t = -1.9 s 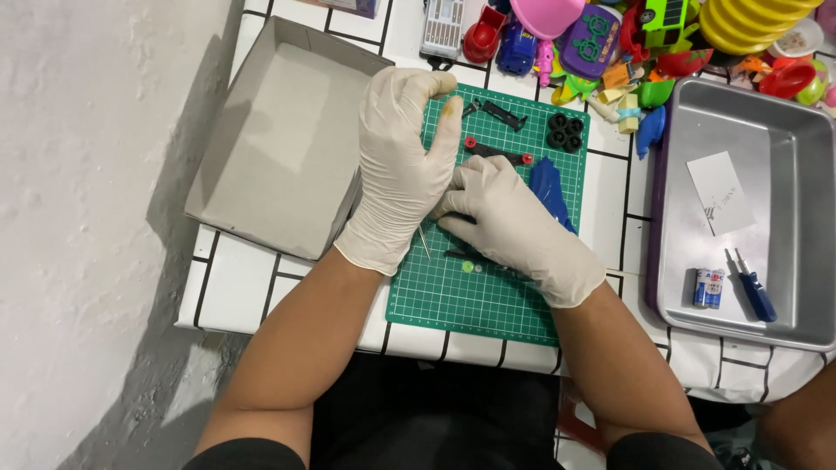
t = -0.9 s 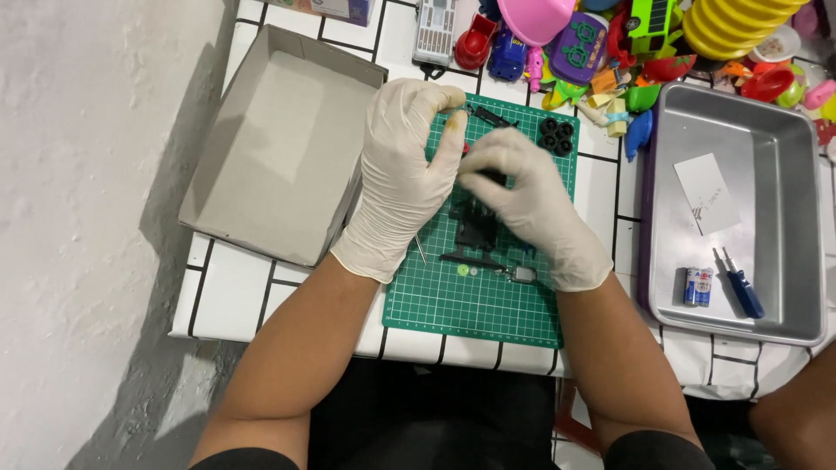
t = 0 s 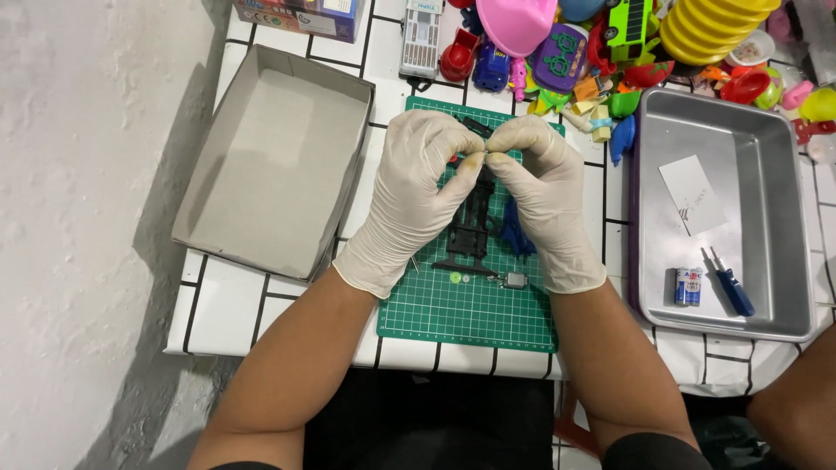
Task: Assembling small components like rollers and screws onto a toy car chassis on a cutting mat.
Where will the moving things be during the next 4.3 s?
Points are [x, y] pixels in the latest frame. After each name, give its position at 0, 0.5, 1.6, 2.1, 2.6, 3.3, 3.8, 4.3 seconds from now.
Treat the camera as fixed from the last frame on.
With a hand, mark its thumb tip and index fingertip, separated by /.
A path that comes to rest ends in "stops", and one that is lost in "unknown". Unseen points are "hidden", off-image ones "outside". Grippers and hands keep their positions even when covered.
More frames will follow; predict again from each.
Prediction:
black toy car chassis: [472, 215] [472, 215] [470, 216] [470, 207] [471, 198] [481, 216] stops
left hand: [482, 148]/[483, 151] [485, 153]/[485, 158] [463, 191]/[448, 154] [461, 183]/[450, 151] [473, 168]/[459, 137] [488, 172]/[482, 142] stops
right hand: [484, 153]/[493, 148] [483, 160]/[491, 152] [516, 126]/[526, 123] [507, 130]/[517, 127] [484, 148]/[496, 145] [480, 149]/[486, 147] stops

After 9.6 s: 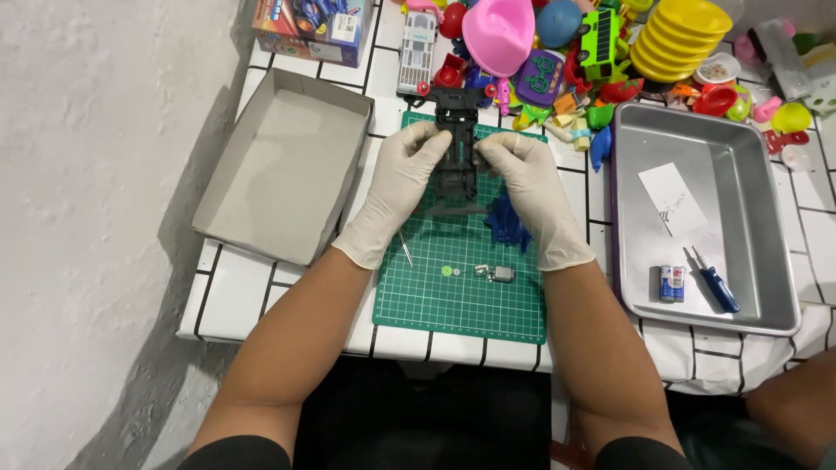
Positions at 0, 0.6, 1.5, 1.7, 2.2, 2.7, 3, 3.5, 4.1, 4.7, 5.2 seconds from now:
black toy car chassis: [456, 150] [432, 97] [435, 128] [435, 129] [437, 130] [437, 130] [437, 129] [428, 123] [419, 116] stops
red roller: hidden hidden [507, 172] [506, 172] [496, 181] [488, 183] [488, 182] [484, 172] [479, 158] [477, 153] [477, 151]
small silver screw: [422, 89] [367, 61] [382, 88] [384, 85] [390, 85] [392, 84] [392, 83] [379, 82] [363, 79] hidden hidden
left hand: [451, 136]/[451, 143] [411, 91]/[422, 104] [431, 119]/[430, 118] [443, 126]/[435, 117] [443, 133]/[439, 120] [444, 134]/[441, 120] [445, 132]/[441, 119] [431, 130]/[429, 125] [421, 120]/[415, 122] [416, 115]/[412, 117] [417, 114]/[412, 118]
right hand: [477, 145]/[474, 152] [414, 202]/[407, 189] [505, 172]/[510, 155] [499, 179]/[506, 157] [488, 188]/[496, 166] [484, 189]/[488, 169] [485, 189]/[487, 169] [492, 184]/[499, 159] [454, 216]/[448, 207] [416, 232]/[411, 226] [413, 247]/[407, 241]

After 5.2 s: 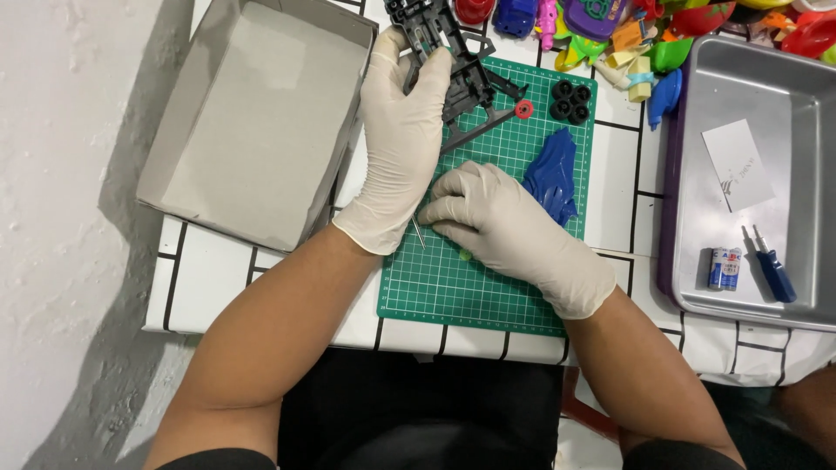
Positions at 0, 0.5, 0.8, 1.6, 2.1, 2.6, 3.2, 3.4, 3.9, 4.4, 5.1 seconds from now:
black toy car chassis: [445, 52] [443, 54] [443, 54] [453, 63] [465, 67] stops
red roller: [524, 108] [523, 108] [523, 108] [528, 131] [528, 139] [526, 140] [523, 140] [524, 139] [519, 140] [522, 135] [526, 139]
small silver screw: hidden hidden hidden [384, 4] [405, 9] [411, 10] [419, 12] [420, 13] [435, 16] [413, 10] [418, 14]
left hand: [443, 51]/[436, 56] [441, 52]/[437, 49] [441, 52]/[438, 47] [461, 78]/[454, 52] [473, 87]/[462, 54] [476, 90]/[463, 48] [477, 91]/[462, 47] [480, 91]/[461, 48] [482, 95]/[460, 47] [475, 87]/[458, 45] [480, 90]/[466, 49]
right hand: [429, 227]/[421, 220] [421, 231]/[420, 221] [416, 228]/[421, 222] [546, 140]/[545, 133] [540, 140]/[540, 134] [536, 140]/[537, 136] [534, 140]/[534, 135] [533, 137]/[535, 133] [525, 139]/[532, 135] [542, 137]/[549, 124] [536, 140]/[540, 139]

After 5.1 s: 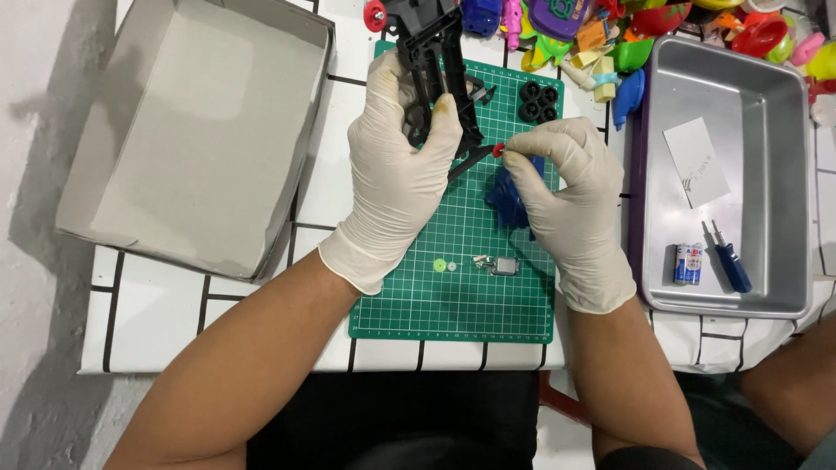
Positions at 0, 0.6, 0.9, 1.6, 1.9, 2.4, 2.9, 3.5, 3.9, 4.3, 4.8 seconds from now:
black toy car chassis: [435, 76] [436, 77] [438, 77] [436, 77] [437, 77] [440, 78] [439, 77] [436, 77] [436, 76] [413, 60] [381, 42]
red roller: [498, 150] [493, 149] [492, 149] [491, 147] [491, 148] [490, 149] [491, 149] [495, 153] [494, 155] [494, 136] [487, 88]
small silver screw: [376, 16] [384, 19] [389, 19] [387, 19] [390, 19] [392, 19] [393, 17] [382, 16] [382, 14] outside outside
small silver screw: [503, 150] [498, 149] [497, 149] [495, 147] hidden hidden hidden hidden hidden [495, 136] [488, 86]
left hand: [447, 98]/[430, 54] [446, 100]/[428, 55] [447, 103]/[420, 52] [446, 99]/[420, 50] [448, 101]/[420, 50] [448, 101]/[423, 50] [448, 99]/[425, 48] [447, 99]/[430, 56] [446, 99]/[431, 58] [427, 81]/[411, 39] [351, 42]/[349, 3]
right hand: [506, 148]/[511, 148] [504, 151]/[504, 152] [499, 151]/[500, 153] [503, 146]/[503, 145] [501, 145]/[502, 144] [500, 146]/[504, 151] [501, 148]/[505, 156] [504, 150]/[506, 148] [502, 150]/[505, 153] [557, 140]/[550, 126] [414, 192]/[399, 179]

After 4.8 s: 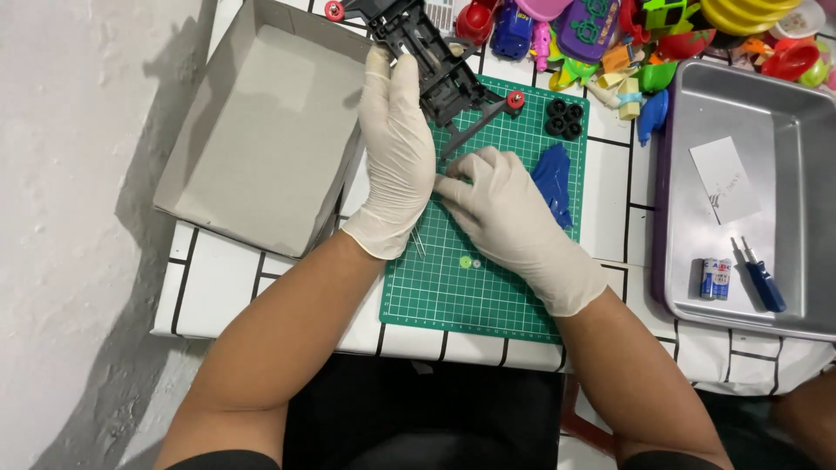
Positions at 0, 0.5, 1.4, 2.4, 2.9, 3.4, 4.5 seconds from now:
black toy car chassis: [426, 60] [433, 42] [452, 61] stops
red roller: [516, 99] [527, 87] [550, 63] [553, 68] [553, 66] [555, 67] [546, 66]
small silver screw: [334, 10] [349, 40] [368, 70] [368, 72] [369, 70] [374, 67] [368, 51]
small silver screw: [517, 98] [529, 86] [551, 62] [554, 66] [554, 65] [556, 66] [547, 65]
left hand: [401, 59]/[401, 29] [437, 67]/[432, 55] [457, 91]/[442, 59] [459, 92]/[442, 69] [465, 94]/[450, 65] [475, 96]/[455, 70] [469, 87]/[449, 71]
right hand: [447, 193]/[434, 181] [441, 203]/[446, 194] [508, 158]/[517, 141] [500, 156]/[508, 139] [502, 157]/[511, 138] [504, 155]/[512, 139] [497, 162]/[520, 169]

